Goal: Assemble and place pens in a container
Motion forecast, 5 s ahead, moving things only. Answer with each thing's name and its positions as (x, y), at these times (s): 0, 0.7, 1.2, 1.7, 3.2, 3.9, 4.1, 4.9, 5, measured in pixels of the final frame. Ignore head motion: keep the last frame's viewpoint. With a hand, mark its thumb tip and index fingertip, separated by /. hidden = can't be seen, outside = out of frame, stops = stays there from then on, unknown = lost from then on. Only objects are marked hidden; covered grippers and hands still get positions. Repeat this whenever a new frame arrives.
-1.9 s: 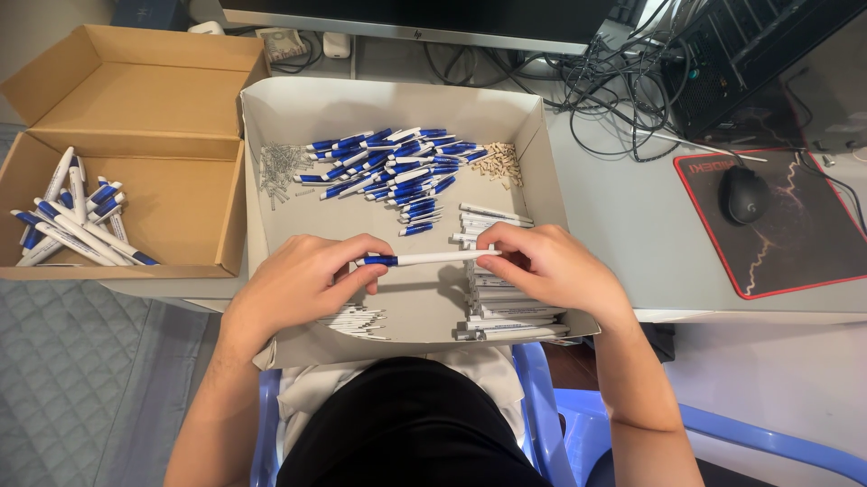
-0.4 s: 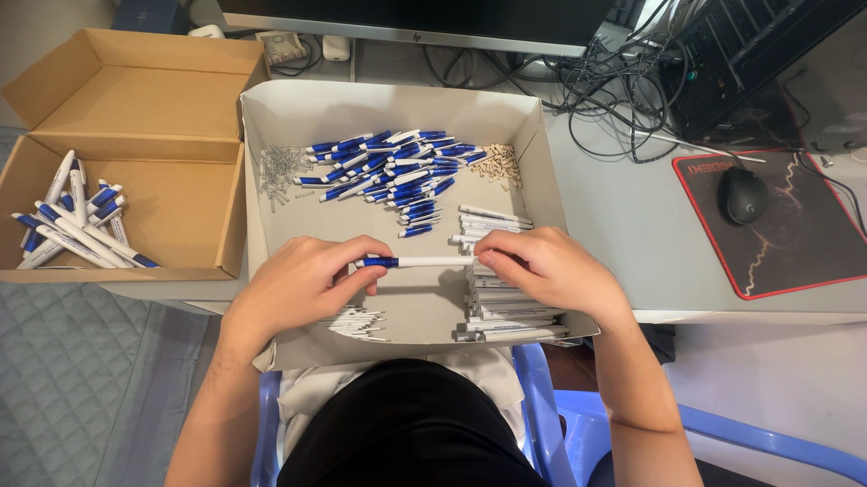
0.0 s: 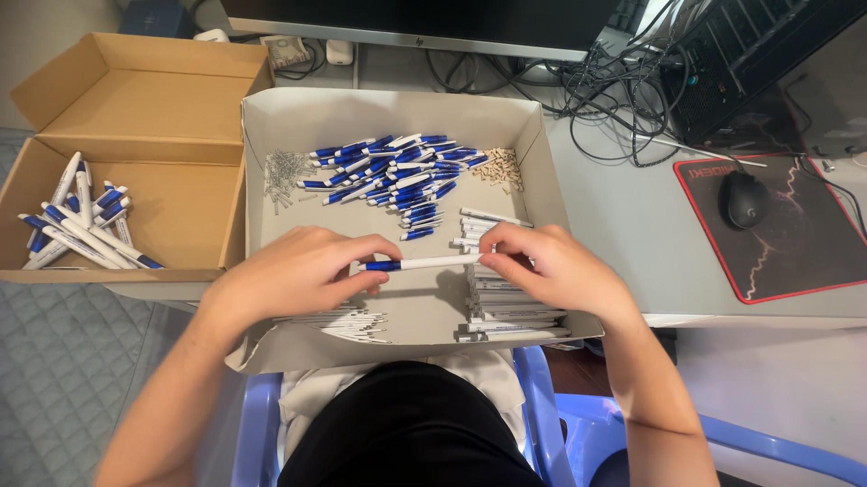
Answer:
white pen with blue grip: (428, 262) (467, 230) (717, 395) (520, 317) (386, 194) (533, 112) (528, 115) (424, 130) (414, 127)
left hand: (379, 276)/(392, 265) (410, 236)/(427, 241) (634, 370)/(649, 401) (474, 312)/(482, 320) (375, 204)/(381, 194) (518, 147)/(510, 131) (483, 153)/(507, 139) (417, 129)/(431, 134) (402, 122)/(416, 129)
right hand: (490, 253)/(483, 257) (560, 163)/(483, 211) (302, 193)/(305, 277) (428, 178)/(415, 231) (506, 285)/(491, 274) stops

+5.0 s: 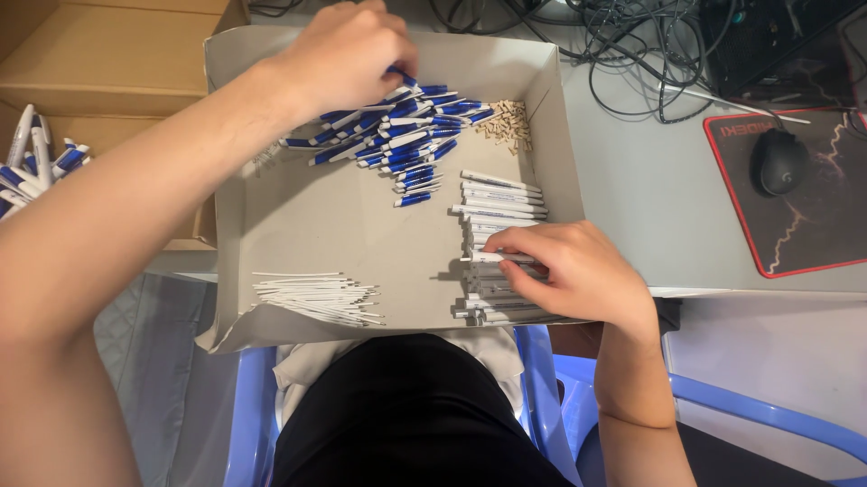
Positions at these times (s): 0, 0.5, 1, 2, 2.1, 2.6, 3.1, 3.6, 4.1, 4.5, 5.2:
white pen barrel: (509, 257) (503, 257) (507, 250) (502, 247) (502, 244) (504, 248) (494, 244) (443, 237) (479, 240) hidden hidden
left hand: (389, 71)/(406, 79) (377, 82)/(377, 85) (421, 199)/(431, 180) (359, 239)/(347, 244) (349, 236)/(335, 242) (277, 270)/(260, 273) (374, 259)/(378, 239) (411, 256)/(428, 254) (293, 239)/(297, 236) (212, 221)/(199, 230) (193, 243)/(226, 232)
right hand: (507, 260)/(493, 253) (501, 263)/(487, 254) (501, 255)/(486, 245) (504, 244)/(472, 234) (506, 242)/(474, 232) (498, 249)/(466, 239) (485, 243)/(466, 240) (437, 236)/(427, 227) (475, 248)/(473, 240) (468, 305)/(459, 290) (469, 323)/(486, 320)

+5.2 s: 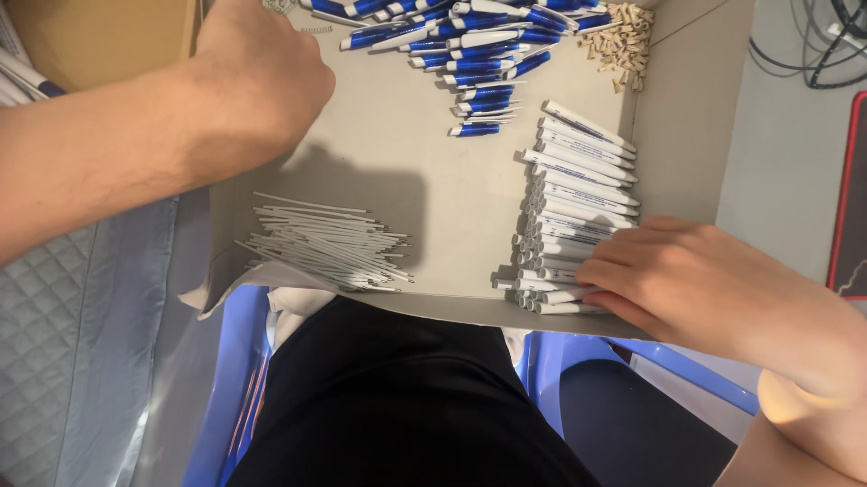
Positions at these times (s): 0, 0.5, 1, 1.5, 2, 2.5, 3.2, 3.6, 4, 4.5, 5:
white pen with blue grip: hidden hidden hidden hidden outside (430, 188) (527, 221) (531, 215) (524, 215) (532, 219) (533, 233)
left hand: (231, 116)/(271, 108) outside outside outside outside (313, 158)/(317, 98) (457, 233)/(472, 201) (455, 220)/(470, 201) (456, 229)/(483, 184) (456, 223)/(475, 212) (472, 232)/(456, 225)
right hand: (585, 300)/(600, 298) (586, 253)/(585, 246) (585, 230)/(571, 235) (594, 243)/(581, 243) (590, 242)/(576, 238) (597, 254)/(601, 204) (598, 237)/(577, 230) (601, 230)/(580, 203) (600, 222)/(576, 222) (603, 224)/(598, 249) (605, 223)/(600, 258)

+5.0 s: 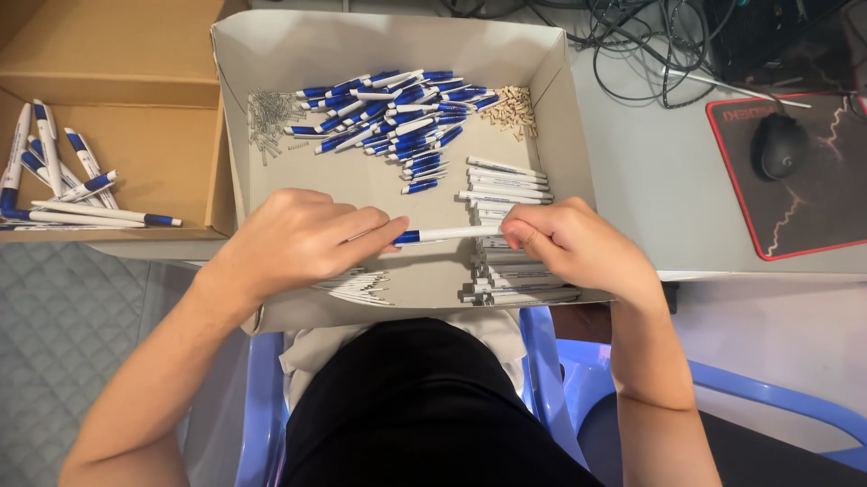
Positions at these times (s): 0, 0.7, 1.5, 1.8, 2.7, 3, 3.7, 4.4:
white pen with blue grip: (450, 234) (449, 235) (453, 223) (436, 207) (437, 197) stops
left hand: (394, 233)/(386, 233) (395, 244)/(385, 243) (381, 223)/(398, 209) (363, 211)/(380, 199) stops
right hand: (509, 221)/(518, 249) (503, 228)/(504, 245) (515, 230)/(502, 242) (504, 207)/(498, 224) (511, 189)/(503, 209) (512, 193)/(507, 215) (510, 196)/(502, 203) (509, 190)/(500, 210)

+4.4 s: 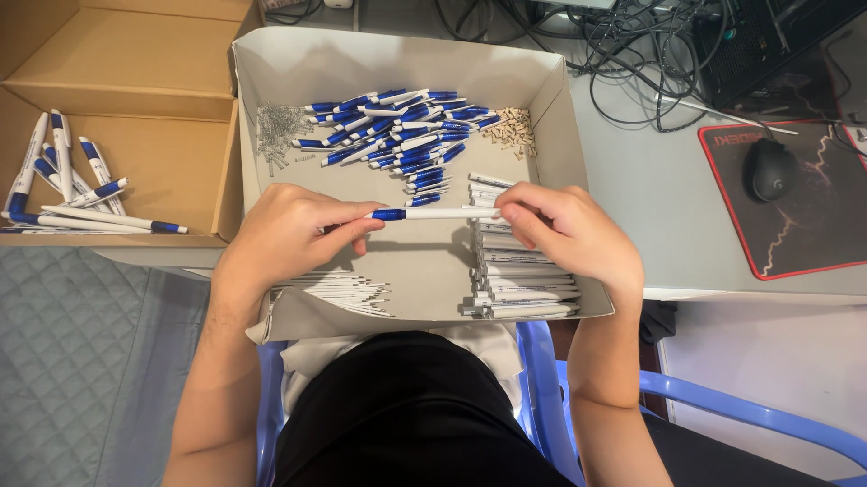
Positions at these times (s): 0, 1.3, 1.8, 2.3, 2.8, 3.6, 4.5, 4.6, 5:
white pen with blue grip: (439, 212) (437, 215) (438, 217) (441, 218) (437, 220) (443, 215) (486, 221) (478, 229) (476, 242)
blue pen cap with white clip: hidden hidden hidden hidden hidden (388, 213) (275, 118) (289, 105) (488, 69)
left hand: (369, 223)/(388, 212) (371, 223)/(386, 213) (371, 224)/(388, 214) (371, 220)/(369, 246) (375, 228)/(391, 208) (365, 215)/(376, 225) (265, 129)/(284, 115) (277, 119)/(298, 100) (487, 70)/(491, 62)
right hand: (509, 205)/(500, 224) (505, 215)/(499, 231) (502, 218)/(490, 226) (504, 222)/(489, 217) (505, 225)/(489, 219) (501, 224)/(481, 217) (521, 232)/(512, 231) (514, 238)/(506, 234) (513, 246)/(508, 242)

